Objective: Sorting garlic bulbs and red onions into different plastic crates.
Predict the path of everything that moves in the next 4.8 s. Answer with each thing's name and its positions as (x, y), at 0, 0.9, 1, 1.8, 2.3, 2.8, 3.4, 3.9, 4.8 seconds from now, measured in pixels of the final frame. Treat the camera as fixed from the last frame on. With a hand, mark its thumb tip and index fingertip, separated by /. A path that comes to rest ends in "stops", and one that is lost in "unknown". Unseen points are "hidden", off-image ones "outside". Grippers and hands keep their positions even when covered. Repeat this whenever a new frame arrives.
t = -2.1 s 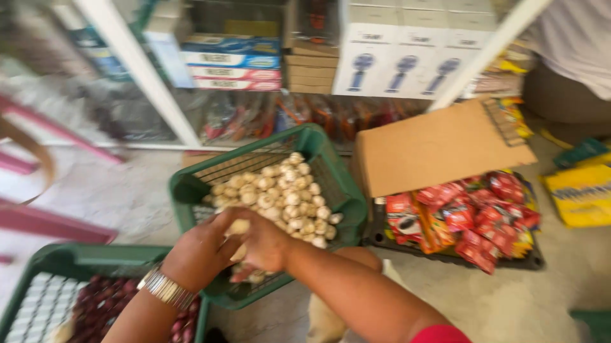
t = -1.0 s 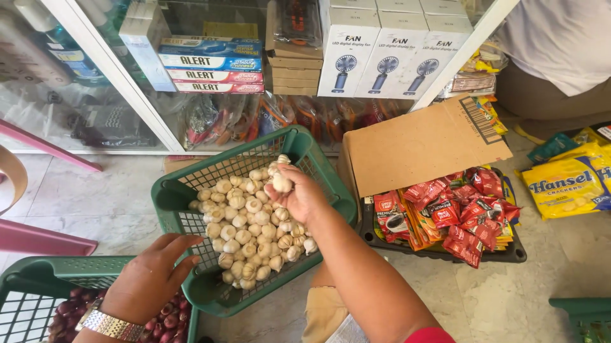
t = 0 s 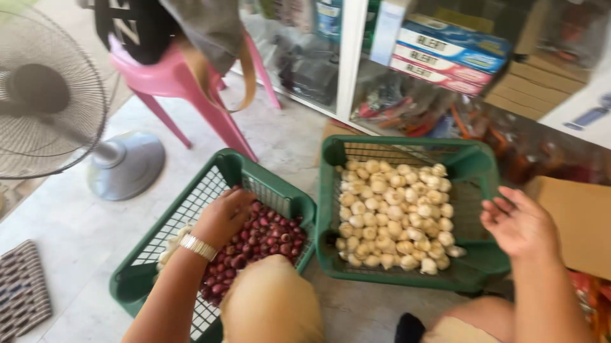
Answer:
white garlic bulb: hidden hidden hidden hidden hidden hidden (403, 233) (378, 197) (385, 216)
left hand: (248, 211)/(252, 198) (198, 243)/(202, 236) (199, 243)/(204, 237) (203, 243)/(208, 237) unknown
right hand: (516, 192)/(504, 193) (469, 194)/(461, 195) (469, 194)/(460, 195) (449, 195)/(442, 193) (450, 197)/(444, 198) (417, 191)/(406, 190) (403, 203)/(386, 207) (443, 185)/(436, 175) (400, 208)/(390, 203)

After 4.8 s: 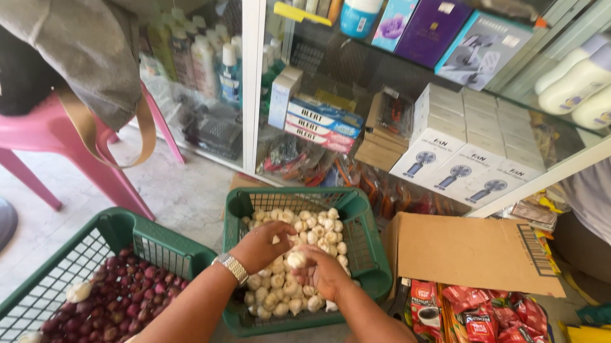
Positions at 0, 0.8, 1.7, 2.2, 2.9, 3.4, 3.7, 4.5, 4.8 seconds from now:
white garlic bulb: (296, 259) (294, 244) hidden hidden hidden hidden hidden hidden hidden
white garlic bulb: (79, 292) (79, 292) (79, 292) (84, 284) (166, 273) (279, 290) (284, 280) (299, 261) (296, 272)
white garlic bulb: hidden outside outside outside outside hidden hidden (266, 227) (292, 240)
left hand: (291, 246)/(293, 234) (295, 247)/(296, 229) (140, 279)/(141, 269) (103, 298)/(99, 277) (178, 275)/(171, 265) outside/(111, 334) outside (264, 238)/(269, 223) (289, 245)/(292, 233)
right hand: (309, 250)/(300, 247) (286, 251)/(285, 238) (348, 233)/(341, 230) (341, 239)/(334, 238) (287, 261)/(275, 265) (274, 280)/(268, 281) (284, 268)/(278, 268) (288, 250)/(283, 234) (285, 257)/(279, 244)

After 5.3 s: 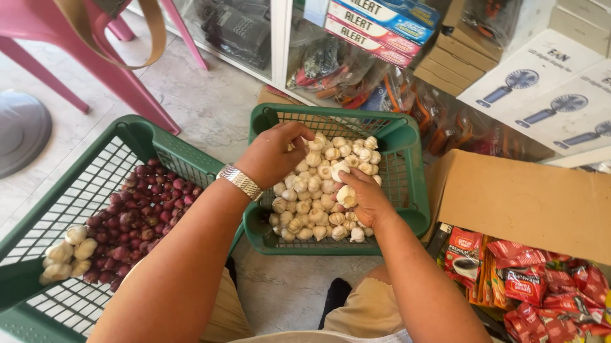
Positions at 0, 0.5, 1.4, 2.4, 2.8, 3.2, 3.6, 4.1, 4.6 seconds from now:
white garlic bulb: (347, 196) (322, 182) hidden hidden hidden hidden hidden hidden hidden
handful of garlic bulbs: (74, 245) (74, 245) (74, 245) (74, 245) (79, 247) (84, 249) (88, 250) (106, 239) (107, 243)
left hand: (301, 151)/(308, 139) (322, 198)/(330, 170) (299, 185)/(307, 165) (118, 262)/(113, 241) (118, 254)/(121, 237) (117, 251)/(122, 232) (117, 252)/(119, 236) (115, 250)/(121, 233) (120, 259)/(116, 241)
right hand: (343, 173)/(339, 169) (357, 158)/(322, 159) (346, 176)/(337, 170) (371, 189)/(359, 189) (379, 192)/(371, 192) (366, 197)/(359, 199) (366, 201)/(358, 200) (359, 202)/(353, 197) (357, 201)/(351, 198)

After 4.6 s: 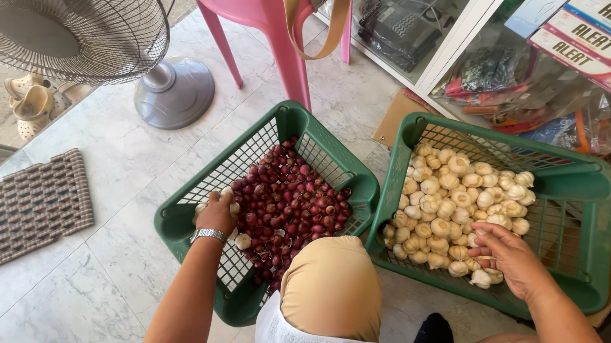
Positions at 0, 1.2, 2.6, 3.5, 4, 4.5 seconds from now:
handful of garlic bulbs: (229, 201) (246, 217) (442, 192) (555, 251) (560, 244) (554, 225)
left hand: (233, 216)/(233, 200) (250, 223)/(245, 209) (429, 205)/(425, 180) (510, 226)/(520, 206) (487, 220)/(496, 204) (476, 219)/(486, 204)
right hand: (483, 234)/(472, 227) (482, 239)/(472, 231) (500, 221)/(469, 218) (552, 219)/(522, 216) (556, 217)/(539, 204) (561, 217)/(548, 201)

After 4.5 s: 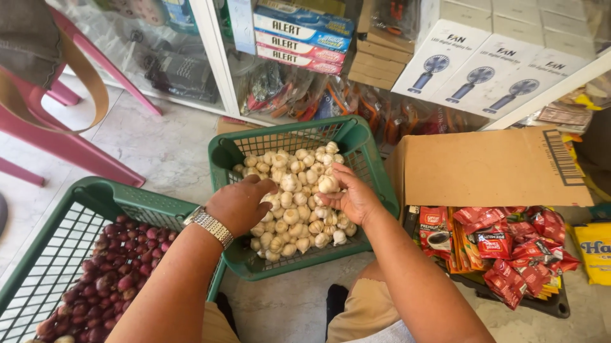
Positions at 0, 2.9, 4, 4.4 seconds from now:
white garlic bulb: hidden hidden (261, 208) (276, 232)
left hand: (270, 208)/(274, 193) (207, 227)/(208, 213) (279, 214)/(275, 194) (283, 239)/(286, 215)
right hand: (336, 174)/(332, 166) (352, 196)/(344, 196) (349, 162)/(344, 157) (287, 206)/(259, 229)

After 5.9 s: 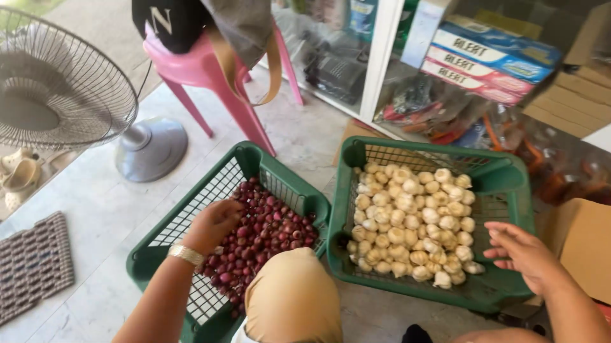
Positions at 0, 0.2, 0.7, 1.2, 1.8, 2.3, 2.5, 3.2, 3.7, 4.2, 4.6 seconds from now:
pair of garlic bulbs: hidden hidden (198, 253) (221, 259) stops
left hand: (235, 221)/(240, 209) (202, 237)/(202, 228) (203, 261)/(204, 244) (225, 262)/(228, 249) (193, 256)/(193, 256) (196, 269)/(189, 265) (198, 270)/(190, 262) (195, 265)/(188, 265) (210, 254)/(201, 255) (202, 262)/(193, 260) (190, 257)/(188, 257)
right hand: (495, 232)/(488, 226) (488, 234)/(481, 229) (470, 246)/(467, 238) (469, 246)/(472, 242) (472, 252)/(473, 247) (471, 253)/(473, 248) (470, 254)/(471, 249) (465, 258)/(467, 253) (458, 253)/(458, 246) (466, 259)/(465, 252) (460, 257)/(461, 250)

